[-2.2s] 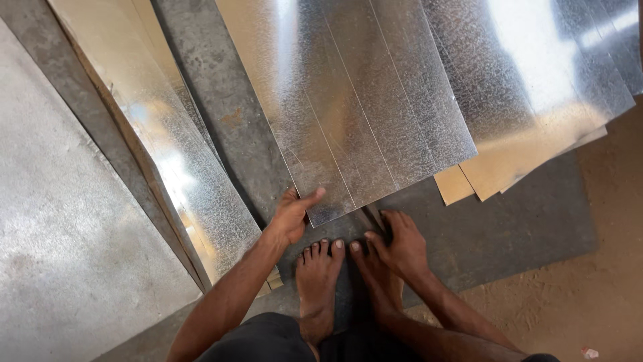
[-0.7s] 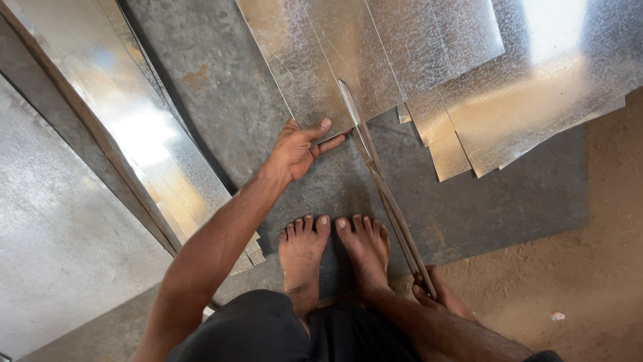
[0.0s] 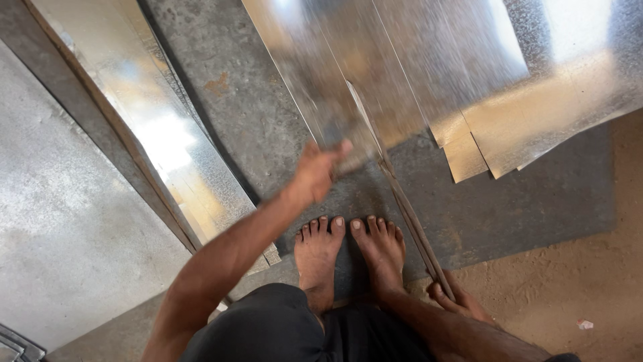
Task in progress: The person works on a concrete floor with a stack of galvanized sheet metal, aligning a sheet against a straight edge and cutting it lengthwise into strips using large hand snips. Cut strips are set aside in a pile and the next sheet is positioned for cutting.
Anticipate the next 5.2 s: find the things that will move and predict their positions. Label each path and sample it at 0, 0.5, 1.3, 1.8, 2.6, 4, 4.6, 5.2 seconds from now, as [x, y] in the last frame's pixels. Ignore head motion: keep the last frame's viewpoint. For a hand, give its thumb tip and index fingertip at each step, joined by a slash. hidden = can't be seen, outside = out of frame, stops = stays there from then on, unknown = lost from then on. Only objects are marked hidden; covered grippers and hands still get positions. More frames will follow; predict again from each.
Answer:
large rusty hand snips: [392, 181] [395, 186] [380, 163] [361, 120] hidden [380, 166] [370, 145] [350, 106]
scribed galvanized metal sheet: [387, 60] [389, 72] [430, 86] [427, 76] [416, 62] [431, 89] stops
long galvanized metal strip: hidden [309, 88] [320, 115] [312, 109] [304, 106] [321, 136] [329, 159] [317, 156]
left hand: [349, 143]/[341, 136] [358, 173]/[357, 168] [349, 168]/[347, 163] [349, 168]/[351, 163] [343, 171]/[348, 168] [323, 148]/[333, 143] [351, 175]/[349, 163] [349, 179]/[346, 166]
right hand: [433, 285]/[431, 289] [429, 280]/[436, 286] [423, 264]/[422, 251] [413, 239]/[422, 221] [391, 193]/[395, 169] [419, 249]/[427, 253] [416, 248]/[420, 231] [406, 211]/[404, 198]

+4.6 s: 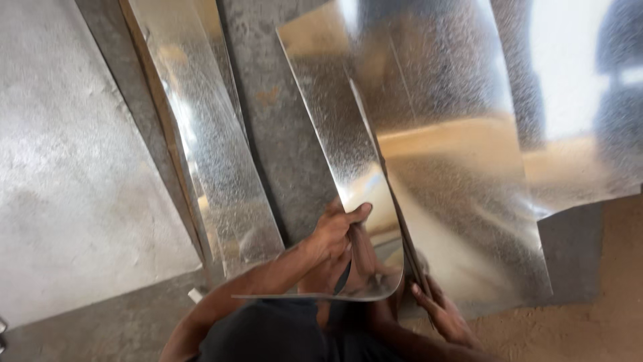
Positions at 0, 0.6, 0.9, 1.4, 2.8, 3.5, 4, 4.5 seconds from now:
large rusty hand snips: [388, 181] [378, 143] [378, 146] [368, 136] [389, 258] [387, 199] [402, 228] [393, 210]
scribed galvanized metal sheet: [452, 146] [453, 146] [447, 144] [448, 155] [372, 100] [372, 64] [382, 79] [382, 92]
long galvanized metal strip: [362, 186] [357, 182] [362, 187] [353, 187] [208, 130] stops
left hand: [368, 205]/[367, 194] [368, 208]/[367, 195] [367, 205]/[367, 195] [359, 198]/[358, 189] [319, 169]/[355, 179] [332, 126]/[327, 117] [352, 144]/[345, 136] [353, 155]/[350, 146]
right hand: [415, 286]/[418, 271] [410, 249]/[409, 237] [406, 238]/[403, 220] [389, 202]/[391, 196] [569, 169]/[592, 157] [401, 259]/[419, 241] [390, 304]/[401, 291] [414, 318]/[416, 306]

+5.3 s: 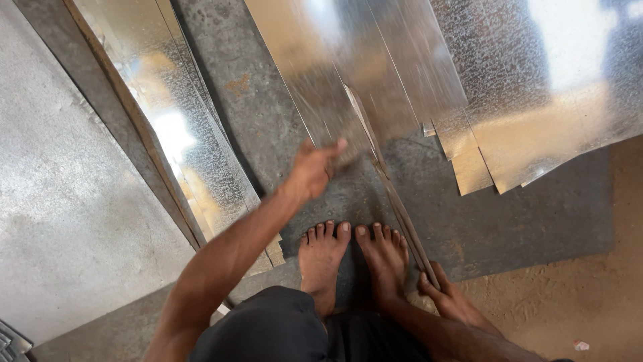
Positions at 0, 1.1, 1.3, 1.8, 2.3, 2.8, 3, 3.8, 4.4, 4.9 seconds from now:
large rusty hand snips: [387, 181] [384, 166] [383, 165] [375, 151] [359, 117] [360, 122] [360, 124] [362, 133] [392, 168] [383, 151]
scribed galvanized metal sheet: [362, 65] [394, 70] [392, 70] [390, 85] [397, 85] [381, 69] [381, 69] [405, 88] [419, 113] [418, 117]
long galvanized metal strip: hidden [308, 88] [311, 93] [314, 110] [314, 112] [308, 105] [305, 101] [282, 127] [339, 156] [343, 164]
left hand: [343, 143]/[335, 134] [339, 143]/[338, 137] [346, 151]/[343, 148] [358, 178]/[359, 173] [362, 200]/[364, 200] [360, 195]/[363, 196] [357, 197]/[364, 191] [257, 197]/[273, 181] [353, 149]/[352, 145] [363, 174]/[359, 160]
right hand: [418, 285]/[418, 268] [418, 260]/[422, 261] [422, 257]/[425, 262] [417, 250]/[419, 250] [412, 242]/[411, 223] [407, 197]/[400, 183] [392, 190]/[393, 167] [395, 219]/[406, 212] [431, 263]/[437, 259] [419, 245]/[423, 244]

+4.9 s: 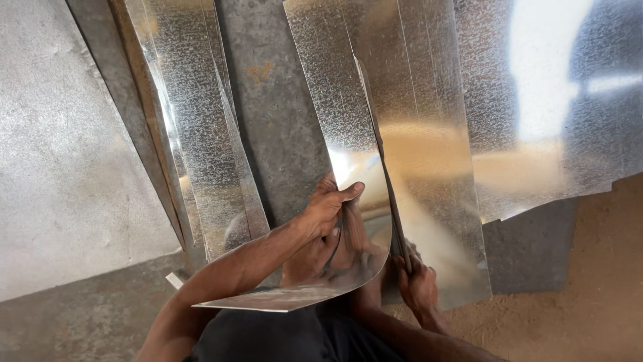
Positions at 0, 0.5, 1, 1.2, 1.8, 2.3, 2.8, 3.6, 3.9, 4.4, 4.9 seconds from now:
large rusty hand snips: [385, 166] [374, 134] [371, 130] [364, 122] [349, 133] [349, 133] [349, 133] [349, 133] [365, 196] [391, 209] [389, 203]
scribed galvanized metal sheet: [422, 141] [421, 144] [418, 157] [418, 157] [413, 155] [412, 153] [406, 150] [346, 81] [371, 100] [371, 91] [370, 106]
long galvanized metal strip: [359, 171] [356, 175] [355, 182] [331, 158] [187, 100] [197, 109] stops
left hand: [361, 184]/[360, 171] [362, 202]/[361, 187] [360, 208]/[362, 195] [332, 167]/[327, 160] [189, 65]/[158, 46] [309, 201]/[306, 184] [313, 210]/[314, 197] [307, 138]/[329, 140] [337, 157]/[342, 147] [351, 116]/[346, 107] [357, 142]/[354, 131]
right hand: [398, 262]/[400, 261] [394, 241]/[397, 229] [390, 214]/[389, 198] [378, 208]/[388, 201] [423, 225]/[474, 200] [430, 225]/[477, 206] [450, 242]/[475, 241] [459, 149]/[467, 142] [357, 224]/[379, 201] [400, 313]/[403, 296] [393, 309]/[392, 299]

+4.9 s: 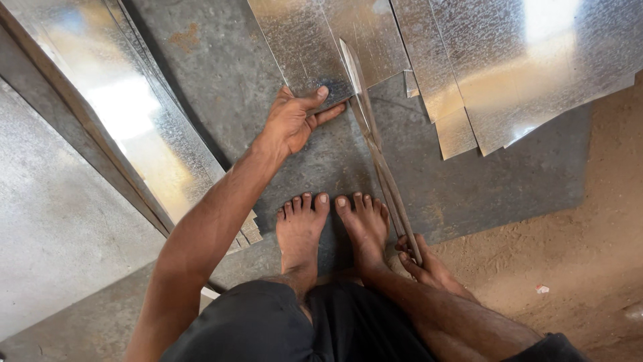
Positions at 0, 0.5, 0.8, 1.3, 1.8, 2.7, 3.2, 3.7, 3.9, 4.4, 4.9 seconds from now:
large rusty hand snips: [376, 151] [376, 152] [376, 156] [378, 154] [381, 150] [368, 116] [354, 81] [348, 69] [346, 64] [341, 51] [372, 123]
scribed galvanized metal sheet: [330, 40] [324, 34] [323, 25] [338, 46] [373, 61] [370, 52] [372, 48] [361, 25] [361, 25] [361, 25] [393, 77]
long galvanized metal strip: hidden hidden hidden [297, 55] [312, 77] [311, 67] [310, 65] [308, 57] [300, 45] [294, 60] [325, 92]
left hand: [325, 88]/[320, 76] [323, 83]/[321, 73] [323, 81]/[320, 70] [343, 137]/[340, 126] [362, 182]/[362, 169] [343, 133]/[344, 126] [345, 145]/[344, 145] [340, 141]/[346, 136] [343, 140]/[350, 136] [280, 113]/[295, 114] [292, 147]/[329, 162]
right hand: [401, 256]/[399, 246] [404, 251]/[406, 245] [402, 248]/[410, 258] [405, 249]/[408, 243] [411, 246]/[410, 245] [397, 210]/[403, 215] [395, 207]/[399, 183] [386, 174]/[390, 144] [381, 161]/[379, 135] [368, 147]/[379, 142] [409, 219]/[420, 225]

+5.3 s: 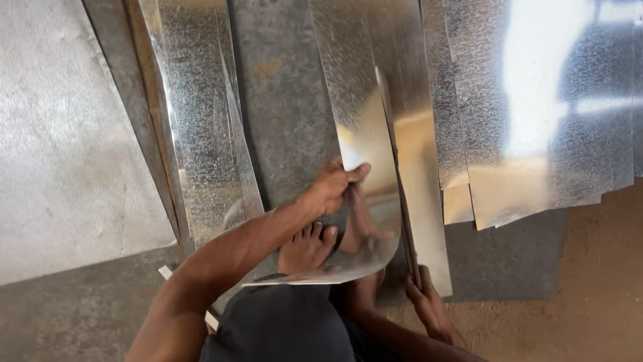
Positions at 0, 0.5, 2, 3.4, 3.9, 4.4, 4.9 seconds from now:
large rusty hand snips: [398, 173] [396, 160] [353, 111] stops
scribed galvanized metal sheet: [414, 136] [416, 143] [226, 120] stops
long galvanized metal strip: [367, 156] [366, 168] [214, 96] hidden hidden hidden hidden
wide galvanized metal sheet: [543, 101] [543, 101] [543, 101] [503, 115] [503, 113] [475, 124] [408, 78]
left hand: [371, 165]/[371, 157] [371, 181]/[371, 175] [218, 44]/[208, 47] [215, 158]/[180, 131] [299, 174]/[293, 150] [354, 155]/[369, 163] [341, 164]/[342, 159]
right hand: [409, 272]/[410, 271] [403, 261]/[406, 262] [379, 229]/[394, 218] [540, 194]/[546, 199] [559, 198]/[545, 201] [480, 233]/[476, 237] [418, 215]/[408, 218]

